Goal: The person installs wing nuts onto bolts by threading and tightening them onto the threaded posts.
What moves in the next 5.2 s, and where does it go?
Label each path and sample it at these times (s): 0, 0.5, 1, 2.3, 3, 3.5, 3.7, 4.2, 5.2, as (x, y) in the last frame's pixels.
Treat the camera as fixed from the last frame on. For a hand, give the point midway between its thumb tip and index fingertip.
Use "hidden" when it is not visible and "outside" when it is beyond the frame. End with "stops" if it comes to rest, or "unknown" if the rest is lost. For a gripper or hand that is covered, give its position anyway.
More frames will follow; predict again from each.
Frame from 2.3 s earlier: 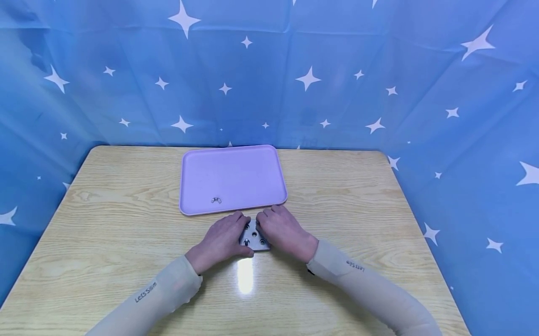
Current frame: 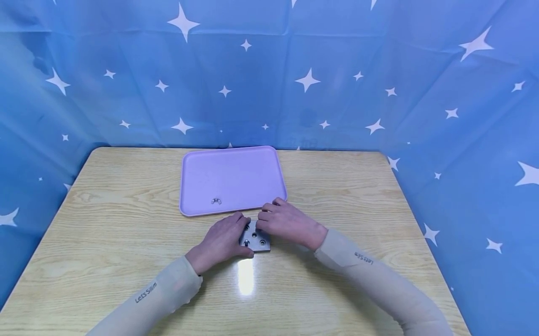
right hand: (270, 226) (266, 225) (268, 229) (267, 224) (268, 228) (269, 228) (269, 229) (268, 221) (278, 242)

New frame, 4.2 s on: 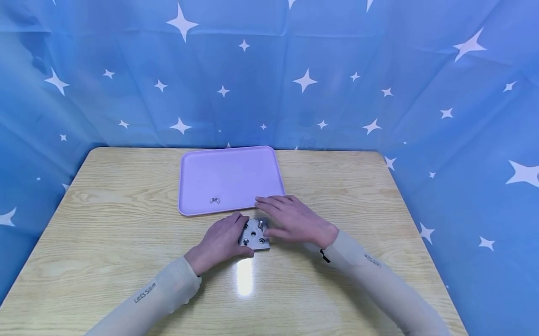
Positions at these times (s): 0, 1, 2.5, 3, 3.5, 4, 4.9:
metal wing nut: (261, 223) (259, 221) (245, 229) stops
left hand: (257, 237) (245, 238) (253, 242) (250, 238) (238, 226) (205, 208) (207, 208)
right hand: (266, 220) (276, 241) (270, 220) (272, 219) (254, 202) (220, 197) (224, 198)

